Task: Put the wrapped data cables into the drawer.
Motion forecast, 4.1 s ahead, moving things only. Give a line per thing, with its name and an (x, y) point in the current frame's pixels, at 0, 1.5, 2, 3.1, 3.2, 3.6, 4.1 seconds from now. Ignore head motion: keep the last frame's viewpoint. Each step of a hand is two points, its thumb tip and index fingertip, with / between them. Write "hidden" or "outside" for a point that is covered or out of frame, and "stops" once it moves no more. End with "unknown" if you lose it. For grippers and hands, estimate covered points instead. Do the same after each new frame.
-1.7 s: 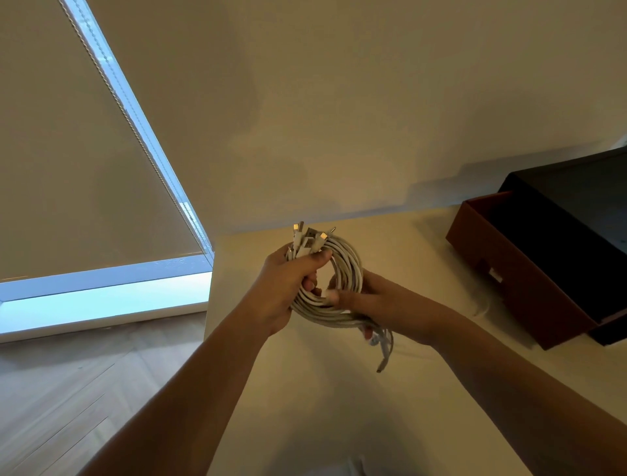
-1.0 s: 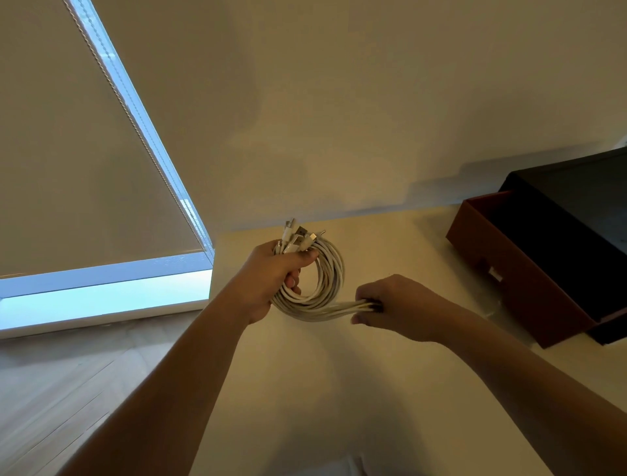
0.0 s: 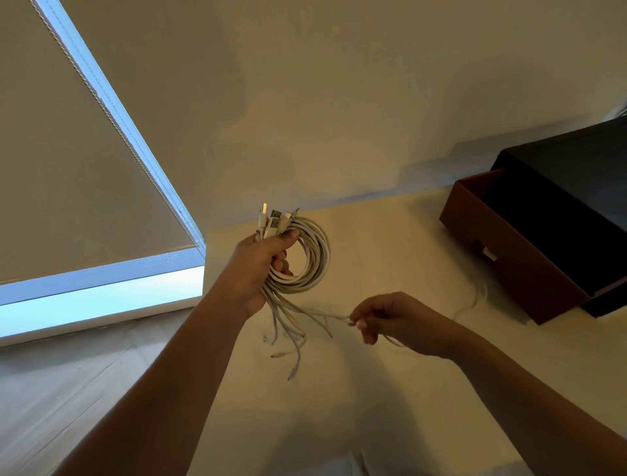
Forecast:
bundle of white data cables: (295, 257) (385, 246) (359, 248) (326, 242) (330, 243) (394, 276) (394, 286)
left hand: (296, 234)/(290, 239) (382, 220)/(381, 234) (355, 225)/(356, 231) (311, 220)/(307, 226) (319, 222)/(318, 227) (402, 252)/(404, 254) (405, 271)/(407, 272)
right hand: (361, 322)/(352, 325) (387, 293)/(370, 327) (378, 306)/(379, 295) (384, 309)/(396, 299) (400, 279)/(405, 279) (417, 229)/(385, 245) (399, 239)/(383, 242)

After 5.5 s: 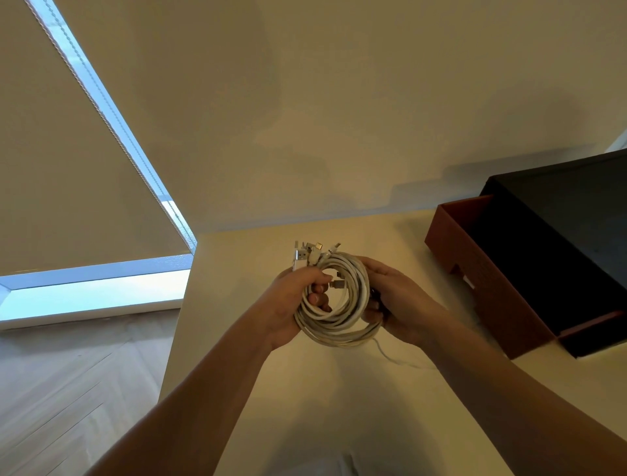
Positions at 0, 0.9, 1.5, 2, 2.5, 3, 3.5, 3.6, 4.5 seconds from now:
bundle of white data cables: (336, 297) (338, 298) (336, 297) (339, 296) (342, 292) (336, 291) (326, 281) (329, 282) (335, 288)
left hand: (329, 280)/(319, 285) (337, 258)/(342, 260) (332, 258)/(338, 258) (339, 256)/(342, 264) (341, 254)/(350, 258) (327, 252)/(335, 252) (318, 244)/(329, 250) (324, 244)/(336, 254) (328, 251)/(347, 265)
right hand: (354, 266)/(333, 265) (350, 283)/(332, 285) (361, 247)/(329, 275) (350, 275)/(329, 274) (347, 269)/(338, 261) (352, 262)/(342, 262) (352, 283)/(337, 271) (352, 285)/(337, 274) (347, 285)/(337, 264)

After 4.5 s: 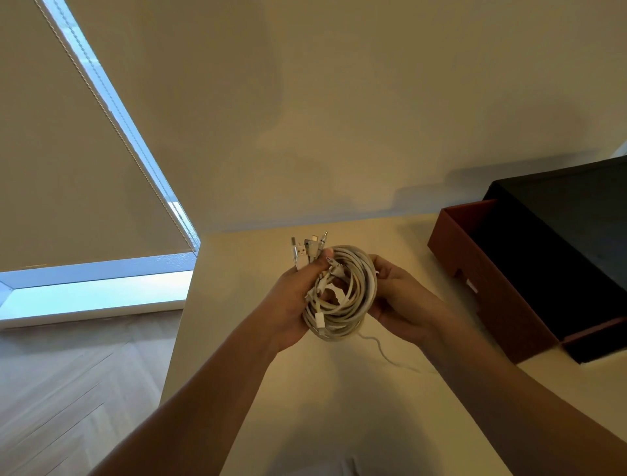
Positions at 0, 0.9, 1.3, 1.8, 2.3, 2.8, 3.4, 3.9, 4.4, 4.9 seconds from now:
bundle of white data cables: (339, 291) (342, 292) (342, 303) (345, 301) (348, 314) (348, 304) (347, 308) (344, 302) (344, 311) (351, 306)
left hand: (333, 254)/(352, 268) (332, 259)/(351, 269) (339, 256)/(364, 278) (343, 279)/(345, 291) (358, 272)/(367, 289) (336, 252)/(357, 272) (333, 278)/(345, 282) (325, 257)/(356, 272) (324, 256)/(361, 283) (329, 253)/(361, 272)
right hand: (352, 287)/(341, 267) (345, 271)/(343, 246) (348, 280)/(343, 266) (345, 303)/(341, 258) (350, 289)/(347, 264) (352, 277)/(349, 258) (346, 292)/(346, 269) (344, 270)/(348, 258) (334, 288)/(326, 254) (351, 265)/(344, 246)

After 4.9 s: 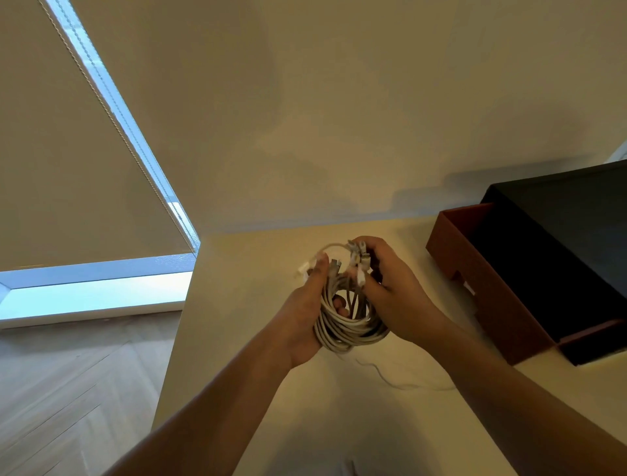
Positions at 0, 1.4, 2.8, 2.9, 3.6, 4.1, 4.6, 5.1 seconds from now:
bundle of white data cables: (350, 306) (346, 310) (345, 325) (347, 323) (347, 304) (345, 306) (342, 310) (349, 326)
left hand: (329, 254)/(360, 272) (352, 308)/(361, 289) (346, 306)/(363, 290) (330, 284)/(361, 290) (355, 284)/(360, 269) (340, 305)/(354, 286) (357, 312)/(361, 287) (360, 316)/(355, 304)
right hand: (350, 266)/(344, 247) (349, 268)/(342, 275) (353, 286)/(336, 282) (356, 287)/(336, 283) (338, 303)/(329, 243) (346, 310)/(330, 240) (348, 281)/(332, 269) (353, 247)/(328, 236)

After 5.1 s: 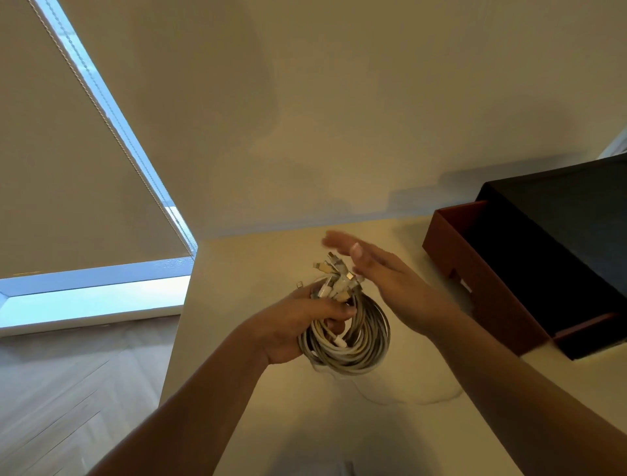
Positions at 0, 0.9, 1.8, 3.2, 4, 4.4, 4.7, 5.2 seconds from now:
bundle of white data cables: (345, 325) (319, 280) (270, 273) (314, 274) (315, 287) (338, 300) (338, 302) (322, 289)
left hand: (355, 315)/(350, 303) (318, 254)/(315, 252) (270, 252)/(267, 251) (316, 265)/(315, 263) (316, 277)/(319, 277) (336, 285)/(349, 287) (342, 287)/(350, 289) (323, 288)/(326, 286)
right hand: (347, 246)/(323, 236) (341, 296)/(317, 328) (389, 265)/(396, 287) (332, 277)/(347, 312) (345, 258)/(342, 272) (331, 269)/(343, 266) (332, 270)/(356, 266) (390, 259)/(383, 288)

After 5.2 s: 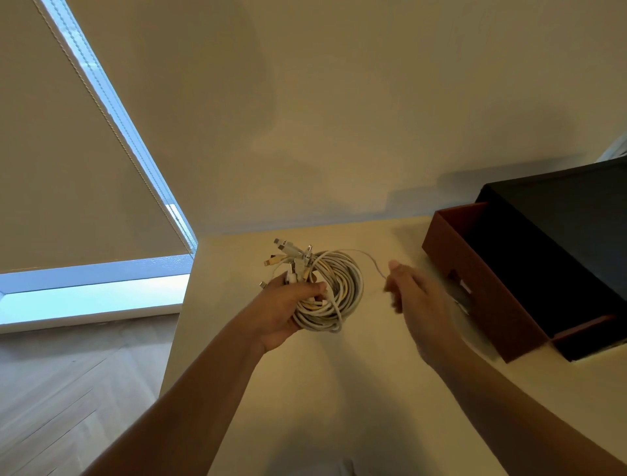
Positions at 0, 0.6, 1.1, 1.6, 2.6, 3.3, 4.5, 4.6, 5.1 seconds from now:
bundle of white data cables: (324, 289) (329, 299) (337, 307) (339, 304) (302, 291) (296, 295) (327, 298) (323, 301) (318, 295)
left hand: (325, 287)/(328, 285) (333, 298)/(336, 284) (344, 312)/(349, 288) (346, 308)/(353, 289) (309, 287)/(316, 279) (294, 283)/(298, 283) (328, 278)/(335, 279) (324, 281)/(328, 282) (329, 298)/(317, 289)
right hand: (392, 259)/(385, 288) (351, 275)/(333, 286) (348, 309)/(326, 287) (344, 301)/(337, 287) (401, 283)/(396, 259) (402, 287)/(399, 279) (350, 298)/(345, 308) (350, 294)/(352, 307) (365, 260)/(388, 283)

